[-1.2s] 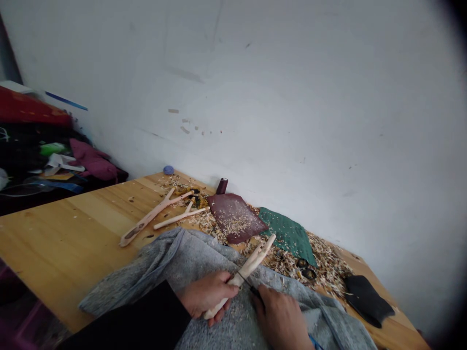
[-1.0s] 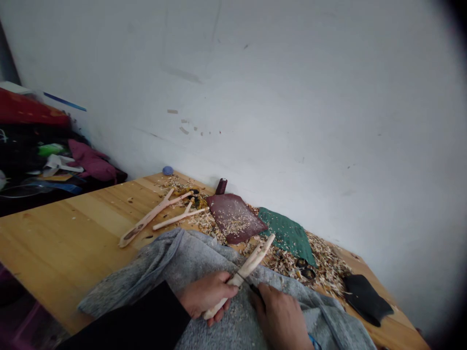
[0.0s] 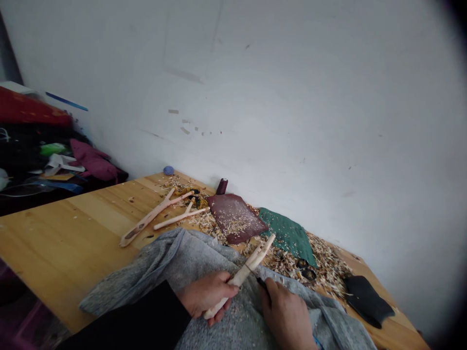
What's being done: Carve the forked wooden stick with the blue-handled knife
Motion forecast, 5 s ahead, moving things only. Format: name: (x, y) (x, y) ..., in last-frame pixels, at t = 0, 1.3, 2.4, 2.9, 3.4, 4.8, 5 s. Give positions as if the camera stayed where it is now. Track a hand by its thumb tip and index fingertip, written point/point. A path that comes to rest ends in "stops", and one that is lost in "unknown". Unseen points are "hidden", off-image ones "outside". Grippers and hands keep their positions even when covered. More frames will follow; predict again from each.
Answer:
pale forked wooden stick: (241, 276) (241, 276) (239, 274) (246, 266) hidden (229, 274) (229, 275)
blue-handled knife with dark blade: (263, 285) (257, 293) (253, 296) (255, 279) (277, 257) (267, 266) (253, 277)
left hand: (237, 290)/(233, 292) (234, 290)/(234, 291) (239, 285)/(234, 288) (241, 294)/(239, 282) unknown
right hand: (264, 289)/(263, 295) (261, 295)/(258, 302) (258, 297)/(257, 303) (253, 280)/(254, 287) (276, 250)/(265, 267) (271, 274)/(266, 274) (260, 281)/(255, 281)

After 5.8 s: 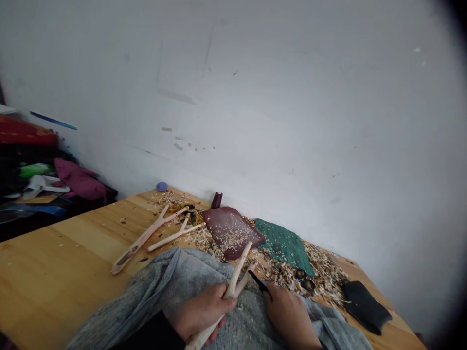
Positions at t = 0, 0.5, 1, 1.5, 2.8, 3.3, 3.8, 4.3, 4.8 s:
blue-handled knife with dark blade: (263, 287) (263, 281) (268, 275) (266, 276) (249, 291) (248, 294) stops
left hand: (237, 300)/(231, 306) (237, 308)/(233, 307) (234, 318)/(237, 302) (236, 320)/(232, 310) (237, 319)/(233, 312) stops
right hand: (270, 292)/(266, 294) (268, 288)/(264, 291) (271, 283)/(267, 286) (267, 285)/(265, 288) (257, 295)/(253, 298) (254, 297)/(251, 300) (254, 297)/(251, 301) stops

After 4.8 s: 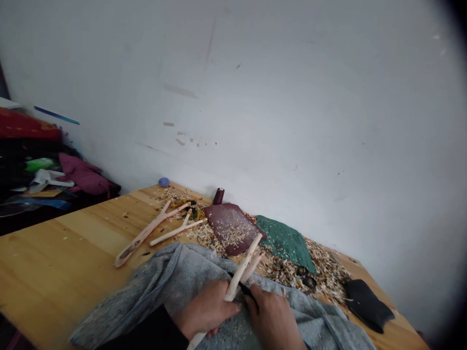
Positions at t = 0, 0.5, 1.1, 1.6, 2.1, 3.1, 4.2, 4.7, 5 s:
blue-handled knife with dark blade: (247, 291) (247, 291) (256, 284) (254, 286) (253, 287) (250, 291) (262, 281) (261, 283) (257, 288)
right hand: (254, 295)/(250, 299) (254, 297)/(251, 300) (261, 290)/(259, 294) (260, 291)/(257, 296) (259, 292)/(256, 297) (256, 295)/(253, 300) (265, 288)/(264, 293) (263, 289)/(262, 295) (262, 295)/(261, 299)

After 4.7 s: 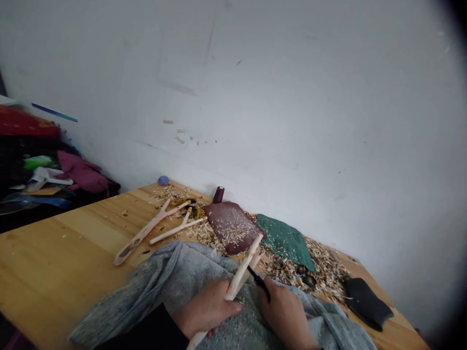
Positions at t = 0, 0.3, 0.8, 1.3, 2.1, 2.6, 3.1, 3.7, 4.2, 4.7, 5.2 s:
blue-handled knife with dark blade: (260, 282) (257, 287) (261, 285) (264, 283) (256, 288) (258, 287) (257, 289) (254, 292) stops
right hand: (263, 288)/(262, 293) (262, 293)/(261, 297) (265, 291)/(264, 296) (267, 289)/(266, 293) (260, 292)/(259, 297) (263, 292)/(262, 297) (261, 295)/(260, 299) (259, 296)/(258, 300) stops

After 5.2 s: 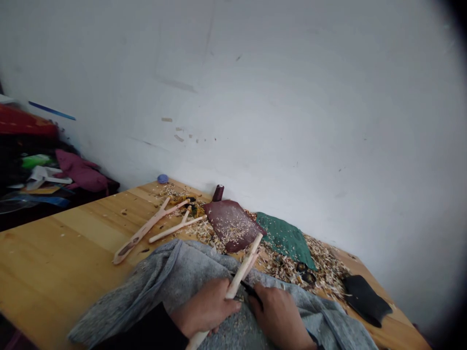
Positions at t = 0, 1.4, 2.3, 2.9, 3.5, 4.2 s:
blue-handled knife with dark blade: (251, 291) (259, 285) (259, 284) (258, 286) (264, 282) (257, 289)
right hand: (257, 295)/(257, 300) (263, 292)/(262, 296) (262, 290)/(262, 294) (261, 292)/(260, 295) (266, 287)/(266, 292) (261, 292)/(260, 297)

